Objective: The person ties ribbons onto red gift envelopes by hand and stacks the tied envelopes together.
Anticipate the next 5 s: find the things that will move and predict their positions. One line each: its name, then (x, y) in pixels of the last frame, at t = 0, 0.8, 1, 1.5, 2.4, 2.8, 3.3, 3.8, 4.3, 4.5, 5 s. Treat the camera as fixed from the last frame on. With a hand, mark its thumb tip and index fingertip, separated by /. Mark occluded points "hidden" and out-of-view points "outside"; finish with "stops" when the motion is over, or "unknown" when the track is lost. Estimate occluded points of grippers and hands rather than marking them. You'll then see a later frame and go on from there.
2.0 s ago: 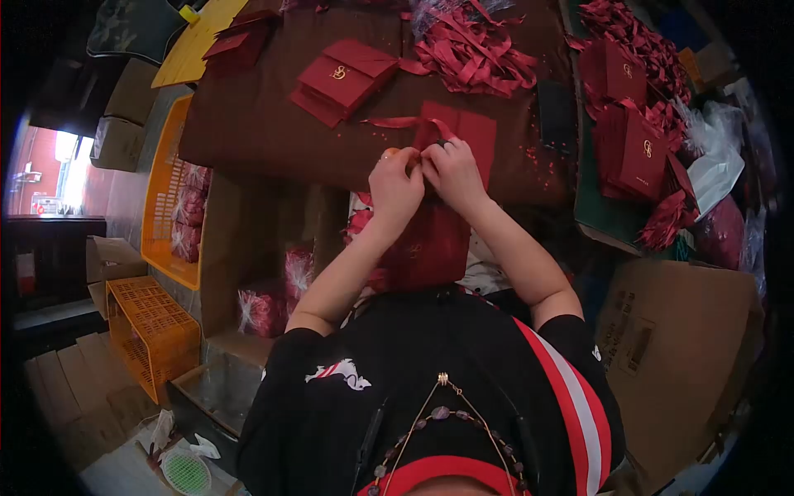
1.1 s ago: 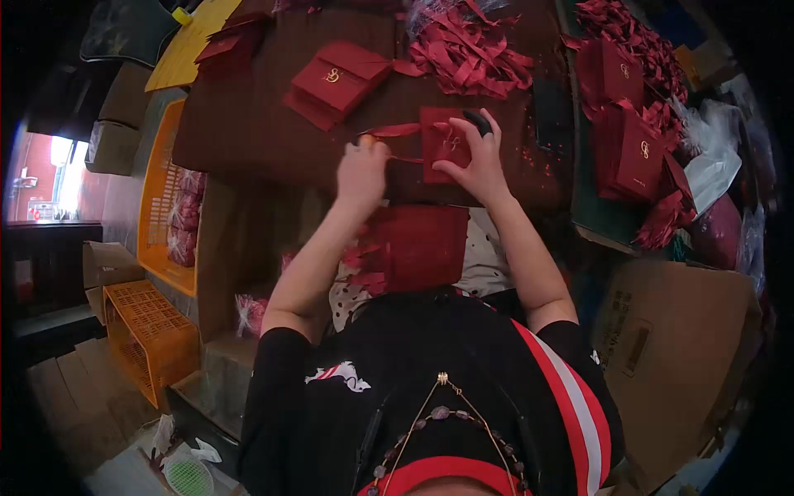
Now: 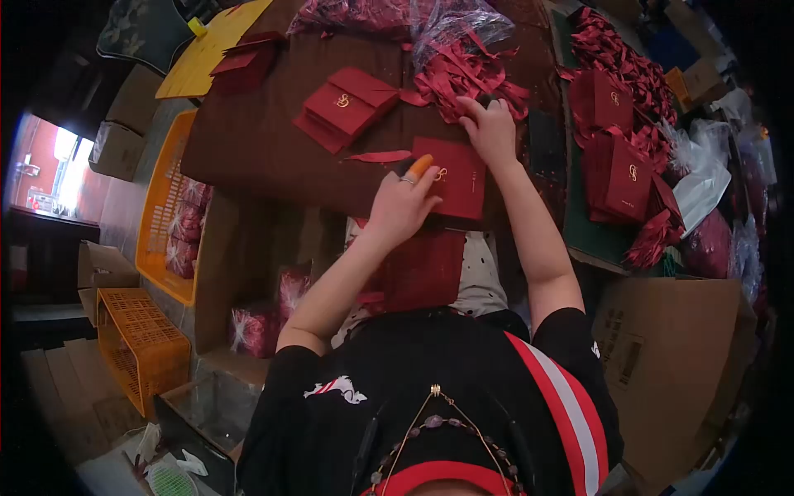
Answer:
red gift envelope with gold logo: (447, 179) (432, 182) (433, 183) (441, 187) (442, 183) (448, 182) (455, 178) (458, 177) (460, 173) stops
red satin ribbon: (387, 156) (355, 165) (357, 164) (364, 166) (373, 153) (377, 146) (398, 143) (402, 142) (407, 137) stops
red satin ribbon: (471, 109) (489, 179) (489, 190) (515, 195) (515, 199) (514, 197) (436, 161) (456, 168) (447, 157) stops
left hand: (437, 198)/(437, 168) (420, 181)/(392, 158) (418, 180)/(391, 159) (418, 175)/(403, 163) (416, 177)/(412, 157) (413, 162)/(411, 151) (361, 161)/(349, 142) (439, 201)/(430, 183) (437, 196)/(426, 176) (432, 195)/(414, 176) (431, 194)/(420, 183)
right hand: (461, 117)/(464, 103) (482, 142)/(492, 138) (472, 136)/(481, 132) (428, 164)/(431, 160) (426, 167)/(430, 161) (421, 173)/(429, 161) (431, 174)/(441, 154) (503, 174)/(517, 180) (451, 181)/(450, 171) (443, 188)/(437, 177) (439, 186)/(442, 180)

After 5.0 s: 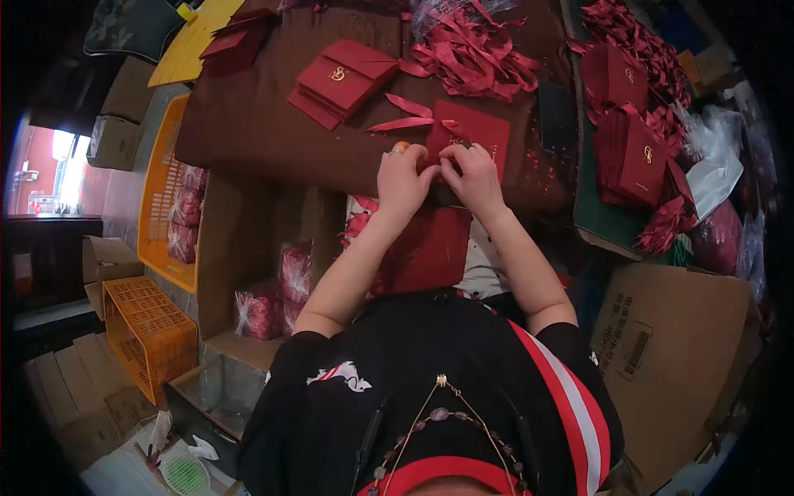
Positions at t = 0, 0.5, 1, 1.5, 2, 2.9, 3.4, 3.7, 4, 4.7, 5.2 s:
red gift envelope with gold logo: (469, 144) (473, 144) (468, 148) (463, 145) (472, 146) (446, 188) (426, 248) stops
red gift envelope with gold logo: (346, 74) (346, 74) (346, 74) (346, 74) (346, 74) (346, 74) (346, 74) (347, 73) (362, 93) (420, 146) (428, 155)
red satin ribbon: (411, 105) (422, 100) (409, 112) (395, 118) (407, 112) hidden hidden hidden hidden hidden hidden
red satin ribbon: (453, 128) (461, 128) (451, 135) (442, 132) (453, 129) (417, 181) hidden hidden hidden hidden hidden
red satin ribbon: hidden hidden hidden hidden hidden hidden hidden hidden (483, 88) (507, 127) (503, 114)
left hand: (435, 169)/(422, 158) (433, 166)/(426, 150) (429, 178)/(426, 160) (425, 175)/(424, 158) (431, 160)/(434, 150) (388, 179)/(380, 149) (410, 228)/(412, 196) (370, 114)/(352, 81) (366, 133)/(371, 104) (402, 162)/(395, 140) (413, 148)/(386, 125)
right hand: (444, 161)/(446, 155) (445, 164)/(450, 158) (440, 169)/(446, 164) (437, 165)/(440, 160) (447, 161)/(450, 156) (438, 233)/(435, 190) (480, 97)/(481, 83) (481, 114)/(484, 110) (486, 109)/(483, 91) (522, 158)/(523, 149) (470, 133)/(472, 128)

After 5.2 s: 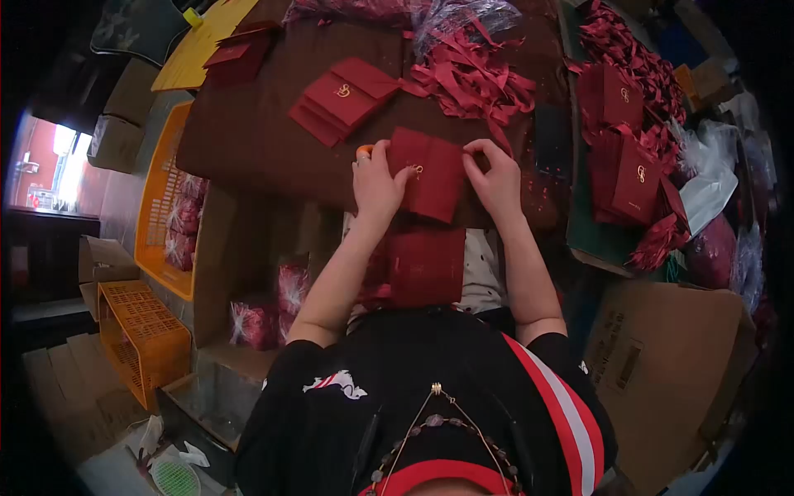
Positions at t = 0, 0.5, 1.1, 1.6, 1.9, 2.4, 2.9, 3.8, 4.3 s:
red gift envelope with gold logo: (424, 175) (437, 186) (440, 186) (446, 182) (450, 182) (451, 178) (456, 179) (456, 170) (459, 168)
red satin ribbon: (499, 136) (495, 152) (492, 153) (498, 150) (501, 151) (439, 159) (452, 161) (437, 162) (441, 168)
left hand: (410, 168)/(384, 144) (421, 174)/(405, 155) (420, 179)/(411, 160) (414, 176)/(416, 154) (416, 163)/(416, 151) (352, 161)/(351, 162) (429, 194)/(425, 174) (428, 186)/(405, 166) (433, 193)/(411, 175)
right hand: (466, 155)/(468, 150) (430, 161)/(433, 156) (426, 168)/(430, 165) (433, 160)/(438, 157) (427, 167)/(431, 156) (429, 172)/(436, 148) (494, 143)/(505, 151) (449, 175)/(454, 165) (472, 161)/(471, 159)

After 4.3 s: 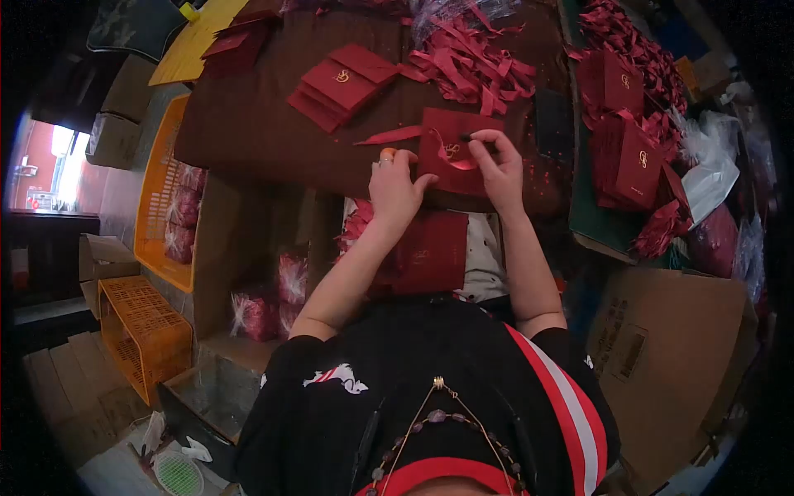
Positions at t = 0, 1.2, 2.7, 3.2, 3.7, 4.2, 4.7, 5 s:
red gift envelope with gold logo: (460, 151) (457, 152) (456, 182) (424, 255) (412, 250) (431, 153) stops
red satin ribbon: (442, 150) (437, 137) (425, 171) (357, 211) (359, 280) (349, 204) (345, 157) (346, 154)
red satin ribbon: hidden hidden hidden (489, 102) (490, 101) (490, 101) (494, 105) (519, 152)
left hand: (434, 177)/(411, 159) (423, 166)/(419, 158) (380, 182)/(377, 151) (401, 258)/(403, 222) (379, 232)/(381, 213) (406, 149)/(382, 129) (415, 161)/(386, 136) (415, 160)/(388, 135)
right hand: (473, 143)/(472, 141) (432, 172)/(435, 166) (441, 224)/(436, 184) (482, 116)/(496, 111) (449, 255)/(434, 215) (476, 166)/(459, 156) (493, 119)/(499, 105) (525, 191)/(520, 178)

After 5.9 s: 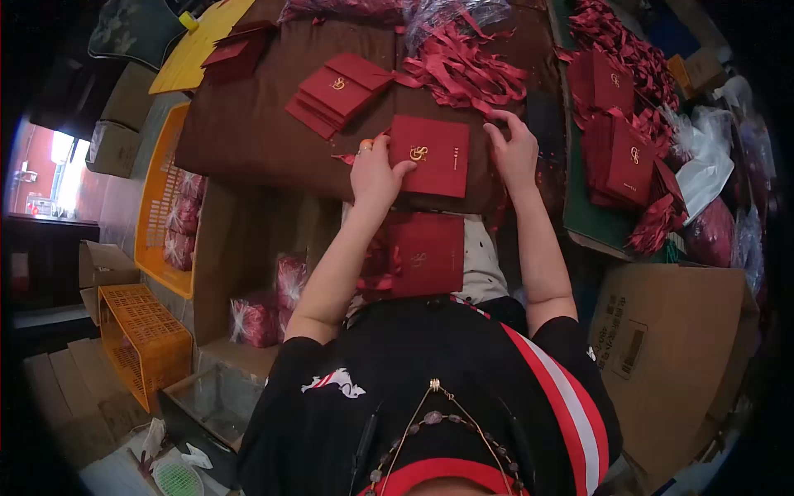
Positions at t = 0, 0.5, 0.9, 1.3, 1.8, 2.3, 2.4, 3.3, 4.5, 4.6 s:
red satin ribbon: (344, 159) (351, 158) (350, 159) (350, 166) (358, 180) (358, 182) (359, 181) (357, 193) (382, 190) (383, 189)
red satin ribbon: (500, 186) (428, 144) (421, 142) (411, 145) (411, 144) (413, 146) (413, 146) (413, 149) (419, 139) (418, 137)
left hand: (411, 166)/(385, 141) (415, 167)/(390, 135) (407, 155)/(390, 138) (409, 155)/(395, 136) (414, 155)/(403, 137) (416, 158)/(409, 140) (414, 156)/(407, 138) (413, 156)/(402, 141) (413, 144)/(416, 131) (412, 140)/(413, 130)
right hand: (489, 124)/(496, 115) (424, 145)/(421, 133) (416, 142)/(416, 134) (412, 143)/(412, 139) (421, 148)/(417, 141) (419, 146)/(422, 146) (419, 147)/(422, 145) (421, 149)/(422, 146) (426, 139)/(429, 126) (424, 139)/(432, 126)

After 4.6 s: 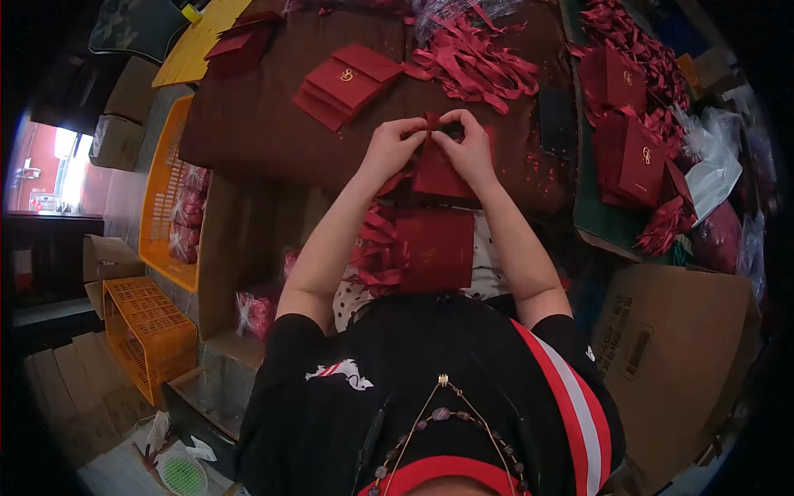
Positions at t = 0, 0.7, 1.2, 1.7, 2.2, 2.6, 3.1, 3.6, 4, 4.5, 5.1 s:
red gift envelope with gold logo: (453, 156) (462, 154) (471, 144) (468, 138) (468, 135) (468, 139) (468, 140) (463, 143) (456, 153) stops
red satin ribbon: (392, 184) (414, 159) (412, 122) (407, 119) (403, 122) (398, 127) (403, 121) (403, 130) stops
red satin ribbon: (429, 131) (448, 159) (454, 141) (458, 129) (458, 126) (447, 131) (456, 123) (431, 137) stops
left hand: (422, 134)/(423, 123) (404, 139)/(399, 115) (429, 163)/(436, 147) (438, 170)/(421, 146) (431, 164)/(422, 146) (426, 163)/(426, 145) (426, 153)/(426, 145) (358, 148)/(355, 145) (360, 158)/(356, 154) stops
right hand: (435, 133)/(442, 119) (443, 128)/(456, 115) (448, 199)/(431, 193) (450, 156)/(449, 147) (440, 157)/(444, 152) (440, 155)/(444, 150) (443, 161)/(448, 148) (446, 164)/(462, 149) (706, 210)/(739, 163) unknown

